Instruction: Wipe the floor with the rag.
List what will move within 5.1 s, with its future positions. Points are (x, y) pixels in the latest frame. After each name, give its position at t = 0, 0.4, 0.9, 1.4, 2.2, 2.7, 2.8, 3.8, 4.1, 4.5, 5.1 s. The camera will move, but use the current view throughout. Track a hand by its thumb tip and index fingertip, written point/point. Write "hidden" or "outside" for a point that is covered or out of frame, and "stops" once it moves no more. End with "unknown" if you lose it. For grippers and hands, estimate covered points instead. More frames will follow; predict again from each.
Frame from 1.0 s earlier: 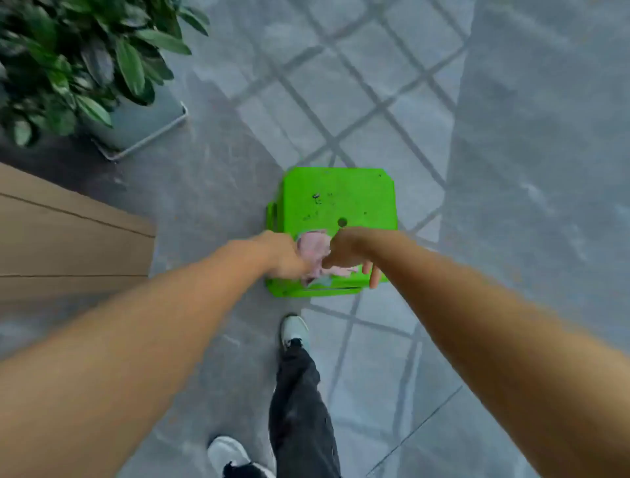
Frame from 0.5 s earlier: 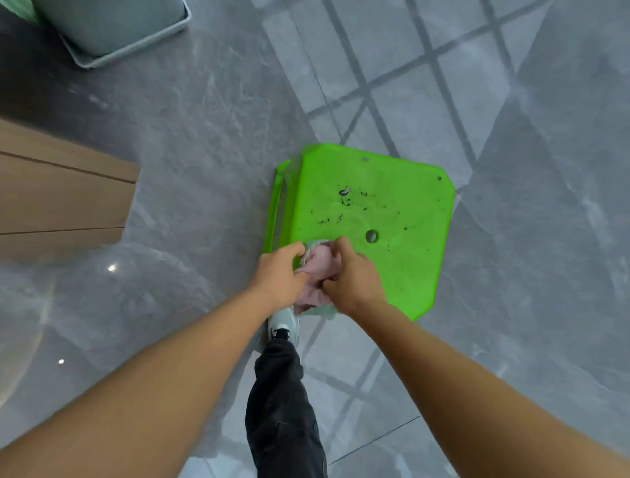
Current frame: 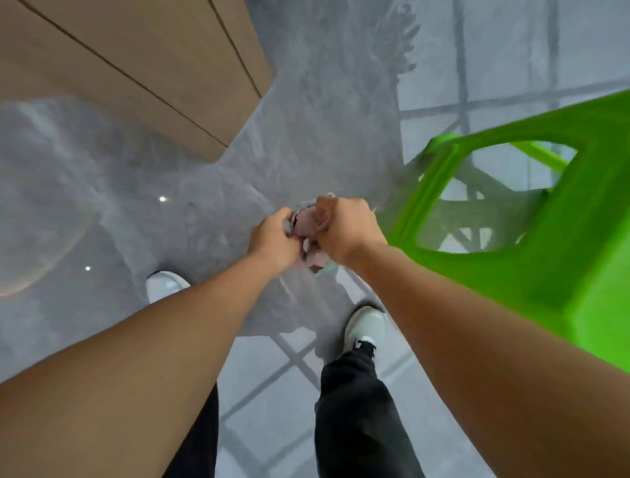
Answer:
pink and green rag: (311, 235) (248, 162) (248, 148) (245, 150) (200, 192) (131, 130) (92, 115) (49, 129) (135, 146) (13, 139) (122, 135)
left hand: (299, 241)/(300, 233) (247, 181)/(243, 177) (227, 237)/(190, 219) (244, 239)/(185, 217) (229, 233)/(185, 220) (153, 208)/(123, 211) (154, 209)/(118, 212) (152, 208)/(122, 213) (154, 207)/(125, 213) (153, 207)/(123, 212) (147, 205)/(122, 212)
right hand: (321, 243)/(321, 226) (267, 157)/(261, 148) (248, 189)/(237, 164) (240, 182)/(236, 155) (213, 224)/(191, 201) (109, 168)/(115, 129) (82, 159)/(78, 123) (79, 153)/(60, 130) (147, 195)/(151, 156) (53, 154)/(32, 135) (142, 166)/(139, 133)

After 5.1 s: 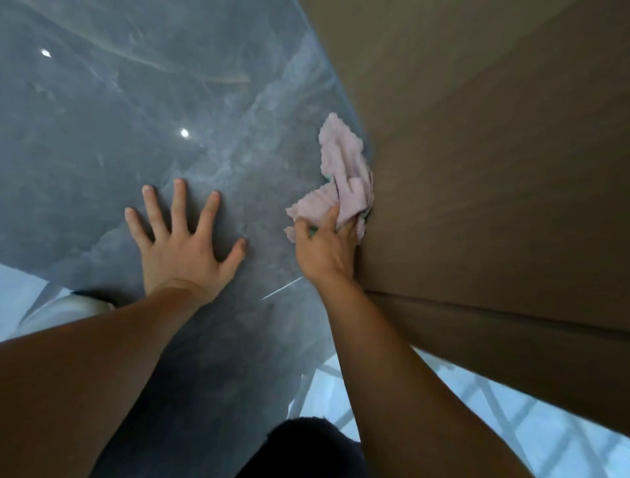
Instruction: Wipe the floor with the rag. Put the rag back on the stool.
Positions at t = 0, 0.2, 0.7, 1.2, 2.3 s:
pink and green rag: (337, 184) (328, 226) (433, 357) (264, 347) hidden
left hand: (241, 239)/(210, 195) (242, 241)/(211, 196) (288, 308)/(249, 257) (271, 319)/(252, 298) unknown
right hand: (302, 218)/(342, 202) (286, 276)/(327, 242) (415, 388)/(440, 359) (230, 409)/(226, 367) unknown

